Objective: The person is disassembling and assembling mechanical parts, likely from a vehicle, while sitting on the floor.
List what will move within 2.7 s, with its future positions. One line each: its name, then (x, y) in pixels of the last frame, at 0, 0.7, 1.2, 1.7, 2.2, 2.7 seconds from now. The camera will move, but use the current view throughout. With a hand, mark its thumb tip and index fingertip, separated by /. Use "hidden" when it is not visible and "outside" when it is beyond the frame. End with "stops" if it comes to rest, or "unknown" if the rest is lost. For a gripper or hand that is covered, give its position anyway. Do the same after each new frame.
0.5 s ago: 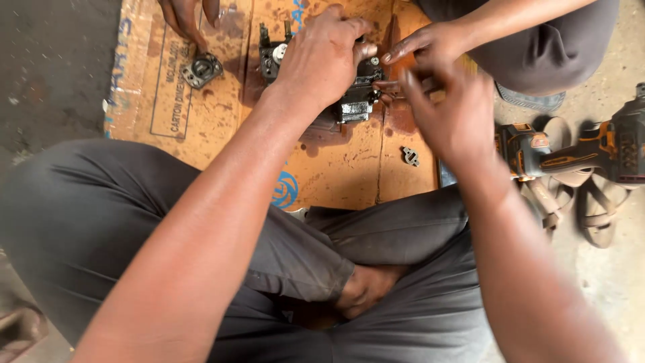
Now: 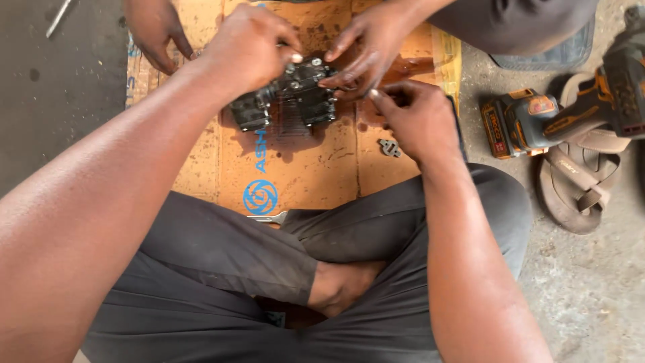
orange and black cordless impact wrench: (572, 114) (572, 114) (572, 114) (572, 114) (573, 117) (578, 134)
silver socket bit: (290, 55) (282, 76) (272, 70) (280, 61) (250, 51) (196, 83)
left hand: (298, 60)/(294, 51) (272, 85)/(279, 70) (275, 92)/(268, 70) (287, 76)/(277, 52) (259, 71)/(250, 46) (203, 86)/(189, 63)
right hand: (376, 97)/(383, 97) (427, 87)/(446, 62) (420, 83)/(444, 54) (507, 113)/(514, 98) (540, 110)/(561, 93) (640, 128)/(597, 141)

